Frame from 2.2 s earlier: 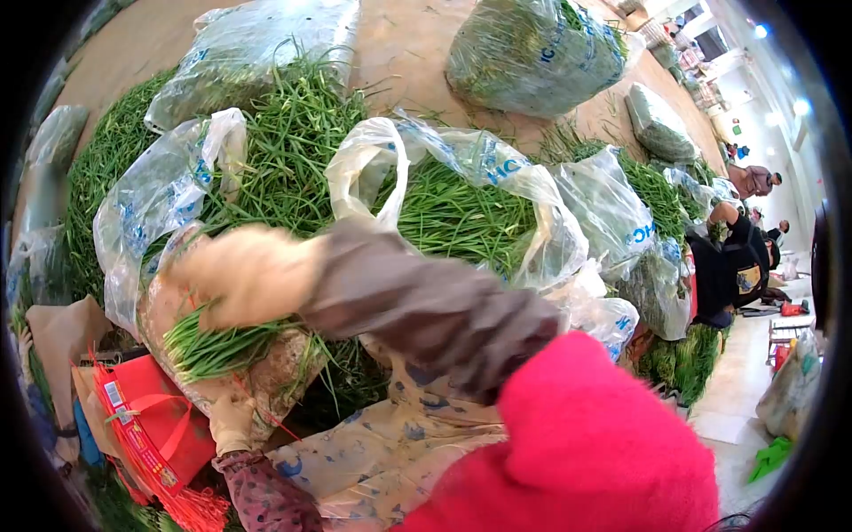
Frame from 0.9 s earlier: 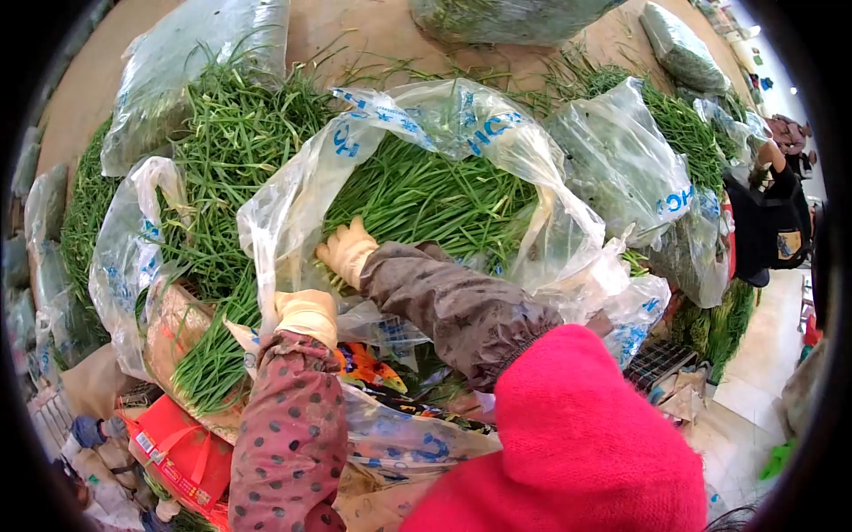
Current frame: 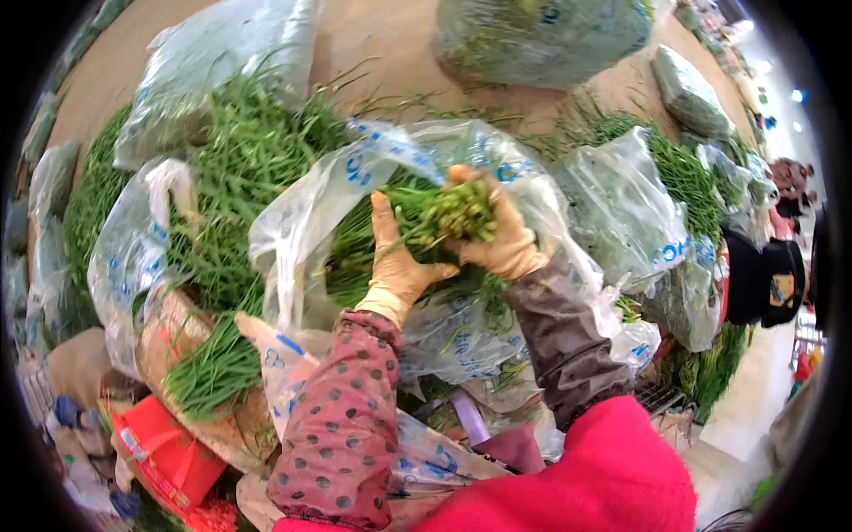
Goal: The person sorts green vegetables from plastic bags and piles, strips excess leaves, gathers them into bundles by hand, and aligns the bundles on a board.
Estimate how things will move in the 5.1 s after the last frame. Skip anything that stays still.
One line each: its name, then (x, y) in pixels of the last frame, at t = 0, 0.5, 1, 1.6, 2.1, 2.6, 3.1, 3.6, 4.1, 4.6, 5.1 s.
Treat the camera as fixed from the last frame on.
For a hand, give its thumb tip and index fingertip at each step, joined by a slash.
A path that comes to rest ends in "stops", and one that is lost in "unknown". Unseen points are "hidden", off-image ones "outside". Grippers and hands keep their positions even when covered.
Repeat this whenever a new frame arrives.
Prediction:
bunch of green chives: (433, 219) (428, 234) (435, 209) (535, 26) (182, 331) (236, 491) (214, 517) (119, 476) (204, 496) (180, 515) outside
left hand: (437, 245)/(393, 196) (411, 235)/(426, 222) (466, 253)/(433, 200) (417, 323)/(407, 279) (264, 495)/(388, 417) outside/(284, 496) outside/(229, 500) (219, 506)/(184, 476) (218, 473)/(186, 448) (274, 531)/(247, 517) outside/(296, 522)
right hand: (442, 249)/(458, 173) (437, 256)/(459, 174) (449, 197)/(457, 180) unknown

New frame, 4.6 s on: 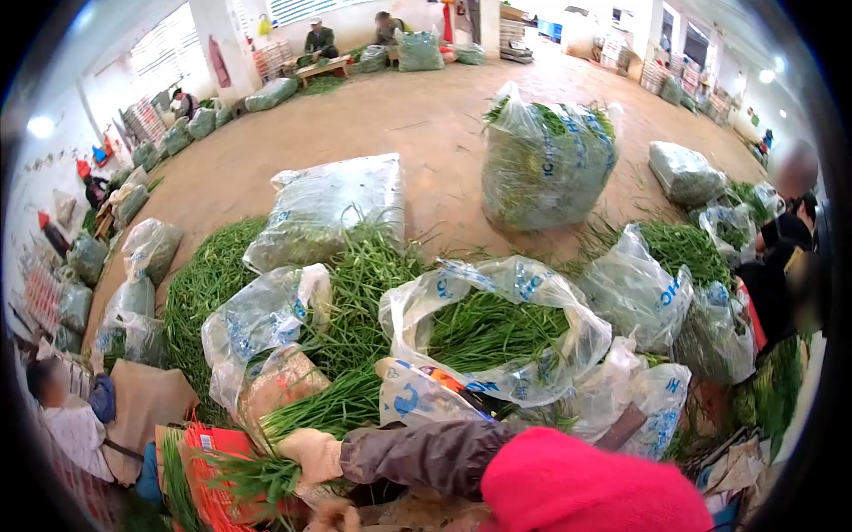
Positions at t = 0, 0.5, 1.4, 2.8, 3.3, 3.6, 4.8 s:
bunch of green chives: (264, 476) outside (325, 487) (415, 522) (407, 517) outside outside
left hand: (355, 512)/(330, 501) (381, 515)/(386, 495) outside/(356, 516) outside/(325, 515) outside/(323, 520) outside outside
right hand: (282, 479)/(268, 460) outside/(293, 523) (364, 470)/(324, 476) (448, 503)/(393, 508) (437, 502)/(390, 503) (423, 488)/(422, 483) (350, 469)/(336, 466)

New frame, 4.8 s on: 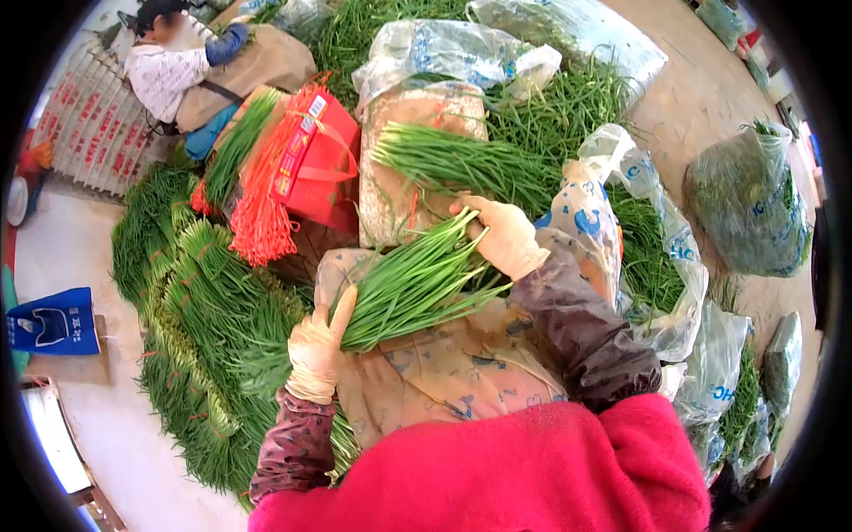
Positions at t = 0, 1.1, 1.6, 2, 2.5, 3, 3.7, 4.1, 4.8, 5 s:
bunch of green chives: (393, 290) (397, 289) (386, 281) (386, 287) (399, 280) (372, 271) (369, 272) (366, 271) (375, 273) (379, 266)
left hand: (339, 338)/(350, 289) (335, 359)/(337, 319) (368, 367)/(374, 341) (371, 367)/(381, 338) (374, 367)/(385, 335) (359, 357)/(376, 336) (357, 359)/(377, 340) (352, 355)/(376, 336) (349, 357)/(376, 339) (355, 355)/(379, 333)
right hand: (467, 222)/(457, 208) (490, 265)/(463, 228) (475, 220)/(467, 198) (433, 225)/(420, 176) (475, 234)/(470, 198) (588, 139)/(588, 124) (440, 247)/(433, 238) (520, 251)/(517, 236) (441, 261)/(424, 244) (441, 242)/(440, 234)

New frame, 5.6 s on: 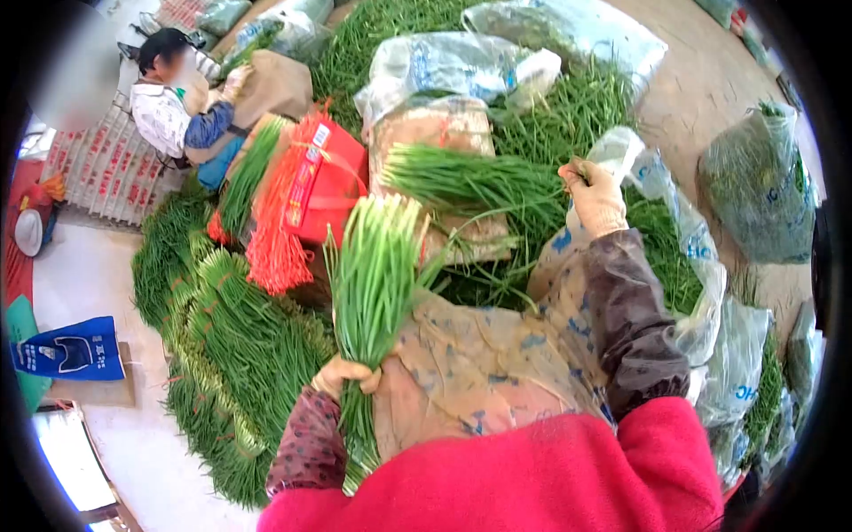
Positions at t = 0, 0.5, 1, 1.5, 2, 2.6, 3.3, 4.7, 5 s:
bunch of green chives: (373, 290) (392, 281) (427, 270) (391, 221) (458, 333) (487, 334) (460, 352) (459, 366) (458, 347)
left hand: (368, 372)/(394, 349) (384, 376)/(409, 335) (440, 327)/(449, 281) (451, 325)/(453, 275) (417, 425)/(415, 357) (451, 402)/(464, 338) (457, 399)/(446, 357) (459, 397)/(435, 347) (454, 402)/(433, 346)
right hand: (561, 184)/(559, 182) (458, 257)/(445, 242) (469, 235)/(463, 230) (454, 271)/(428, 294) (481, 236)/(429, 255) (533, 241)/(470, 246) (556, 257)/(546, 247) (441, 341)/(440, 334) (492, 215)/(492, 212)

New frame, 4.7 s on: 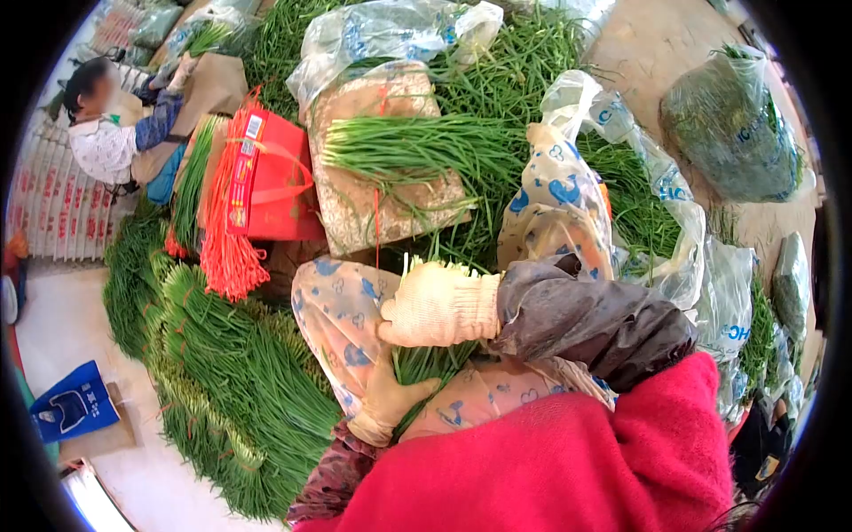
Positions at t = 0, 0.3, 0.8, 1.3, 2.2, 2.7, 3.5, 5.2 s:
bunch of green chives: (433, 348) (428, 328) (406, 342) (413, 334) (429, 339) (422, 335) (424, 331) (394, 341)
left hand: (439, 381)/(404, 330) (434, 389)/(401, 331) (377, 360)/(376, 334) (418, 384)/(401, 338) (422, 387)/(411, 339) (419, 389)/(403, 341) (418, 387)/(400, 339) (373, 405)/(395, 370)
right hand: (408, 325)/(405, 318) (444, 179)/(444, 175) (440, 290)/(421, 253) (431, 308)/(390, 256) (473, 307)/(435, 253) (516, 165)/(507, 145) (472, 205)/(474, 188) (515, 60)/(508, 44)

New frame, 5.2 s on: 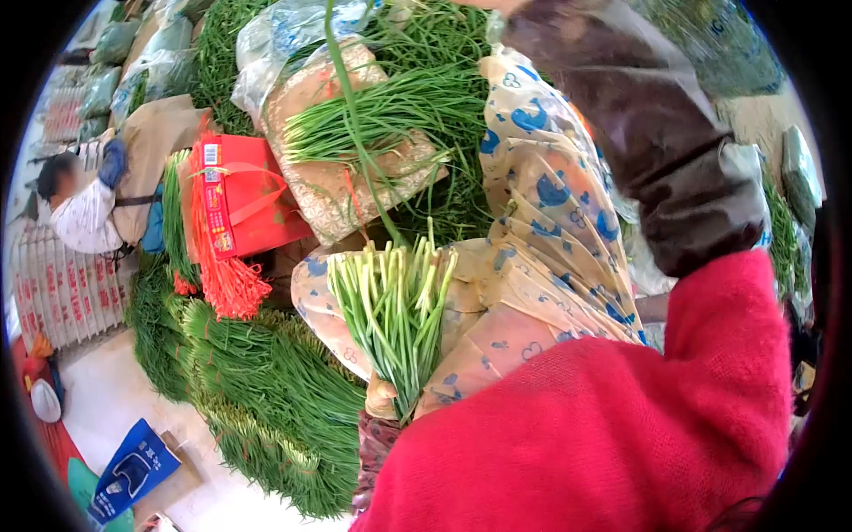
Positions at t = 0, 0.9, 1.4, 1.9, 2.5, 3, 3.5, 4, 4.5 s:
bunch of green chives: (397, 319) (388, 295) (417, 293) (356, 18) (177, 292) (331, 238) (477, 71) (450, 73) (358, 29)
left hand: (389, 389)/(406, 347) (387, 351)/(363, 280) (435, 318)/(427, 269) (427, 330)/(413, 285) (204, 246)/(122, 211) (310, 249)/(300, 212) (388, 101)/(339, 94) (499, 159)/(495, 135) (343, 157)/(342, 171)
right hand: outside (396, 255)/(362, 210) (385, 247)/(371, 217) unknown

